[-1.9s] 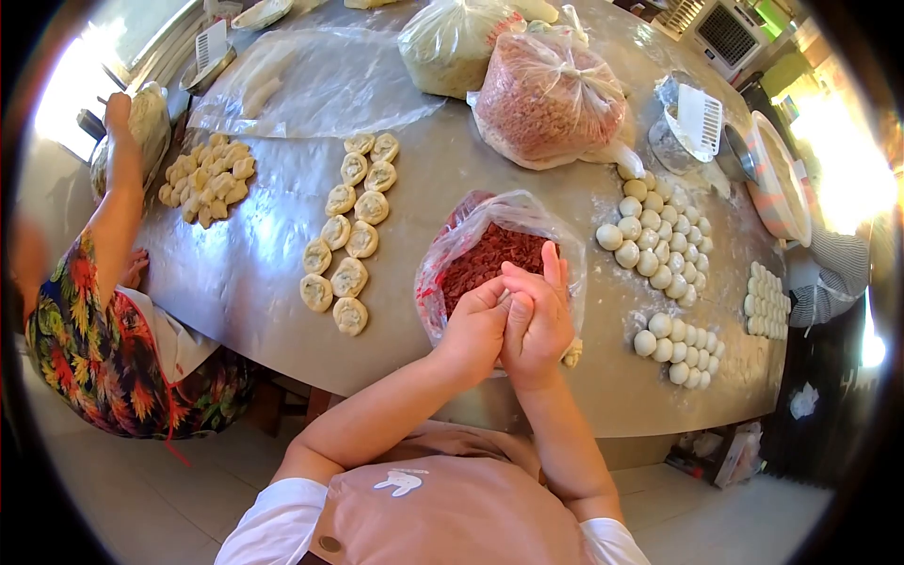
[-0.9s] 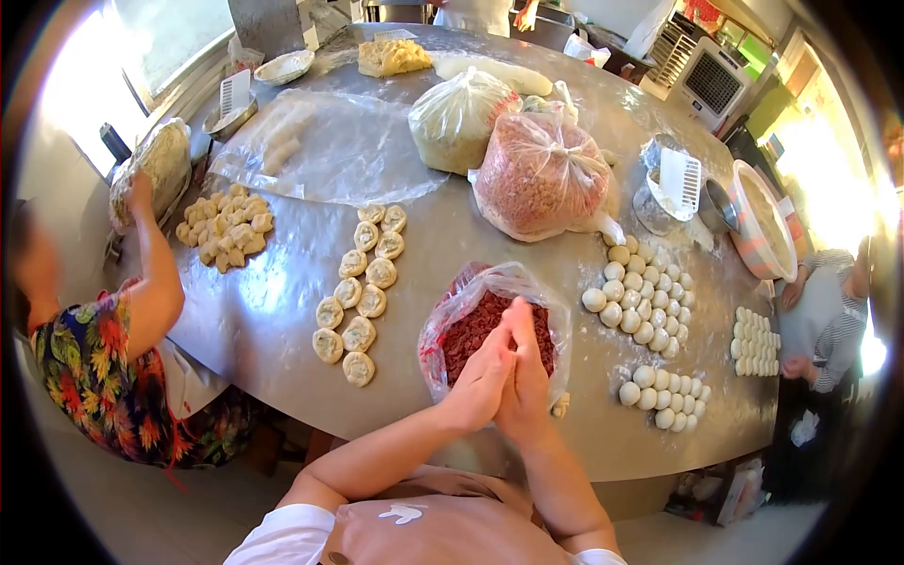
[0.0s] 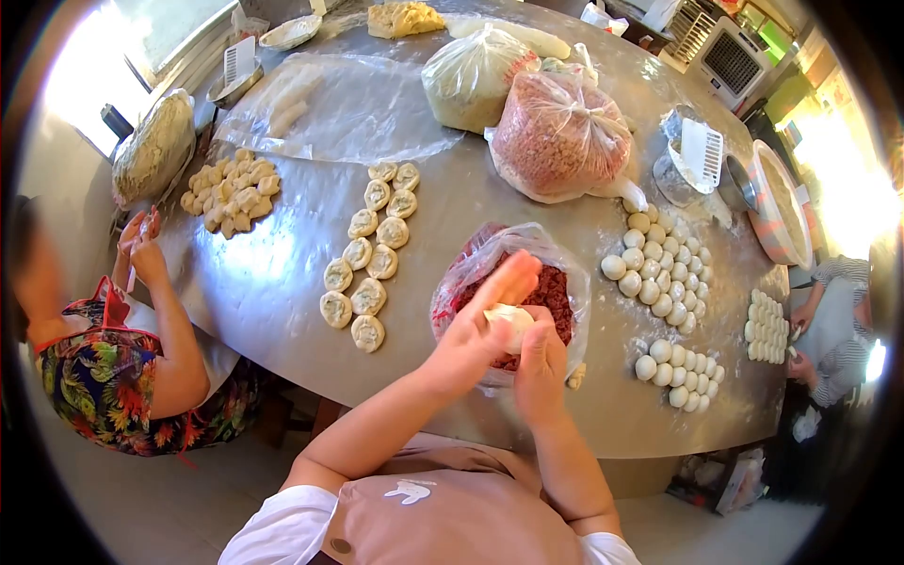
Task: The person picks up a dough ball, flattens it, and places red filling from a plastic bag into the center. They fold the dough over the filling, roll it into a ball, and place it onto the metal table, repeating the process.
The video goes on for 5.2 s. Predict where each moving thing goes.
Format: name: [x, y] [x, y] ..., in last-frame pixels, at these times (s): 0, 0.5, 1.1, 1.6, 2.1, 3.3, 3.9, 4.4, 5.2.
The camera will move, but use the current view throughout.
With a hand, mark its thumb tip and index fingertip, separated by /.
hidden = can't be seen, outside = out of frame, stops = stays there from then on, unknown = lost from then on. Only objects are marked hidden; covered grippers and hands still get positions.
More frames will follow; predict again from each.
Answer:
filled dough ball: [510, 328] [505, 344] [514, 338] [607, 378] [667, 397] stops
filled dough piece: hidden hidden hidden hidden [428, 352] hidden hidden [320, 337] [372, 344]
left hand: [494, 300]/[528, 265] [510, 318]/[535, 319] [482, 286]/[537, 284] [544, 339]/[557, 291] [548, 357]/[550, 330] [371, 336]/[384, 328] [345, 332]/[355, 326] [326, 342]/[314, 329] [392, 353]/[401, 330]
right hand: [540, 326]/[505, 314] [539, 331]/[494, 330] [553, 324]/[506, 331] [622, 372]/[615, 365] [661, 401]/[679, 391] [669, 400]/[672, 402] [604, 342]/[613, 345] [520, 313]/[530, 290] [517, 333]/[523, 316]

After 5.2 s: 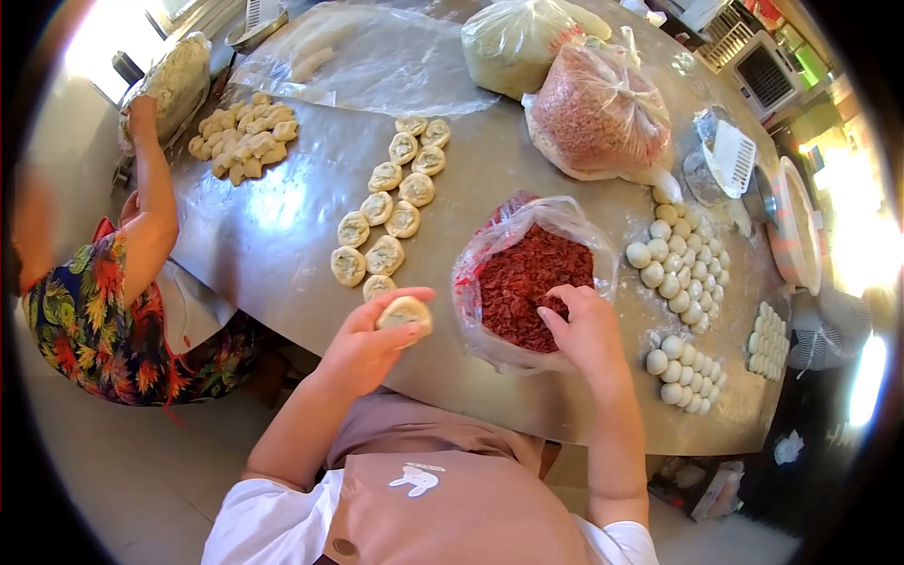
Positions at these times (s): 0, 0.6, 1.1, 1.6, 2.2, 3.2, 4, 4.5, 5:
filled dough piece: [404, 318] [559, 304] [556, 269] [553, 258] [578, 291] [604, 294] [578, 292] hidden hidden
left hand: [418, 325]/[427, 299] [549, 269]/[564, 268] [557, 274]/[564, 265] [551, 267]/[558, 256] [565, 282]/[584, 282] [569, 272]/[552, 235] [575, 298]/[587, 276] [592, 325]/[602, 289] [578, 295]/[587, 270]
right hand: [547, 313]/[554, 296] [564, 301]/[571, 276] [560, 299]/[567, 268] [565, 295]/[571, 270] [534, 329]/[584, 262] [642, 297]/[599, 278] [591, 292]/[574, 276] [624, 304]/[582, 258] [606, 296]/[597, 246]

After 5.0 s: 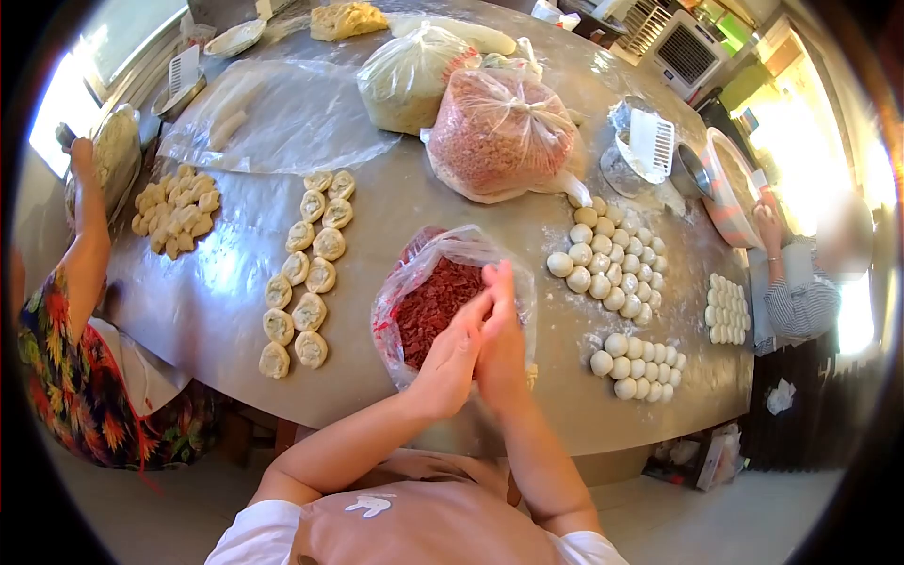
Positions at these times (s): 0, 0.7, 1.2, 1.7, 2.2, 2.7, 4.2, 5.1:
filled dough piece: hidden [434, 324] [452, 335] [456, 339] [450, 356] [452, 366] [609, 386] [609, 384]
left hand: [474, 323]/[490, 294] [390, 276]/[431, 287] [421, 299]/[455, 314] [449, 299]/[492, 303] [477, 360]/[492, 337] [462, 346]/[486, 354] [449, 353]/[462, 344] [404, 348]/[422, 344]
right hand: [493, 321]/[484, 273] [442, 328]/[452, 290] [485, 332]/[465, 308] [483, 330]/[454, 320] [495, 349]/[442, 350] [498, 348]/[444, 352] [602, 393]/[620, 386] [604, 395]/[618, 385]

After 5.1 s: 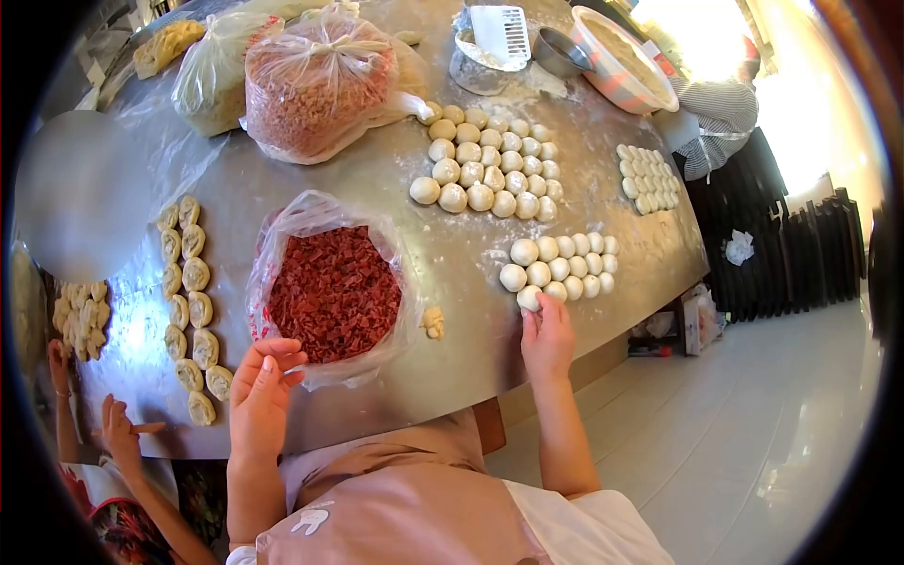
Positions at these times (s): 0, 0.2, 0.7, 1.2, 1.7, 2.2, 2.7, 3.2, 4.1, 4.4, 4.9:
filled dough piece: [201, 408] [201, 408] [201, 408] [212, 410] [249, 354] [306, 310] [308, 306] [312, 308] [323, 305] stops
left hand: [267, 356]/[284, 343] [245, 370]/[265, 359] [201, 422]/[202, 407] [212, 413]/[193, 411] [229, 350]/[247, 328] [285, 288]/[315, 278] [301, 291]/[316, 280] [293, 296]/[305, 282] [318, 319]/[332, 287] [304, 308]/[311, 266] [258, 344]/[275, 252]
right hand: [529, 313]/[540, 296] [530, 315]/[547, 295] [298, 311]/[301, 260] [333, 325]/[328, 284] [340, 313]/[338, 296] [296, 321]/[287, 287] [313, 311]/[298, 276] [326, 297]/[327, 271] [304, 317]/[294, 302] [330, 267]/[310, 259] [298, 289]/[284, 297]

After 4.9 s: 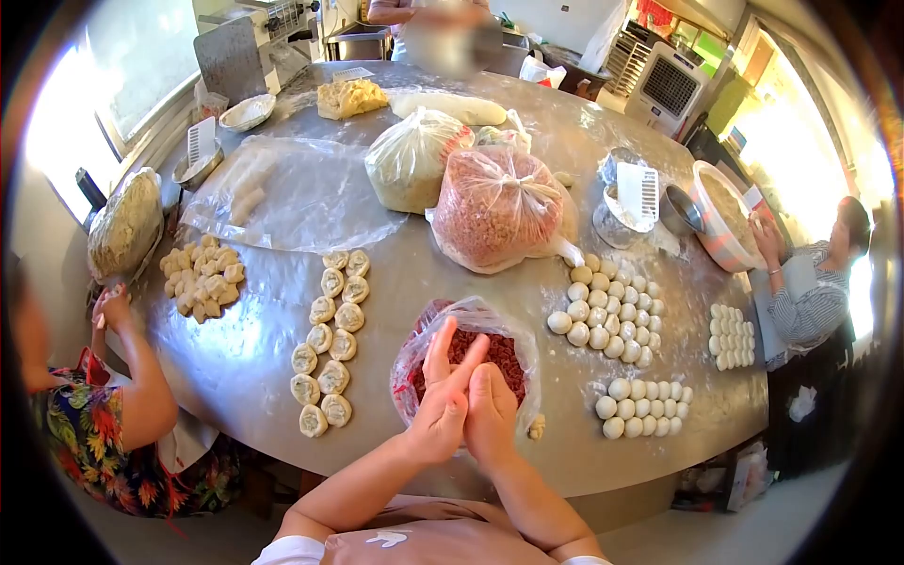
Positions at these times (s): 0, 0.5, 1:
filled dough piece: [487, 388] [491, 390] [446, 383]
left hand: [465, 396]/[478, 340] [476, 383]/[500, 364] [420, 356]/[460, 360]
right hand: [481, 370]/[458, 371] [522, 350]/[535, 310] [445, 396]/[456, 363]

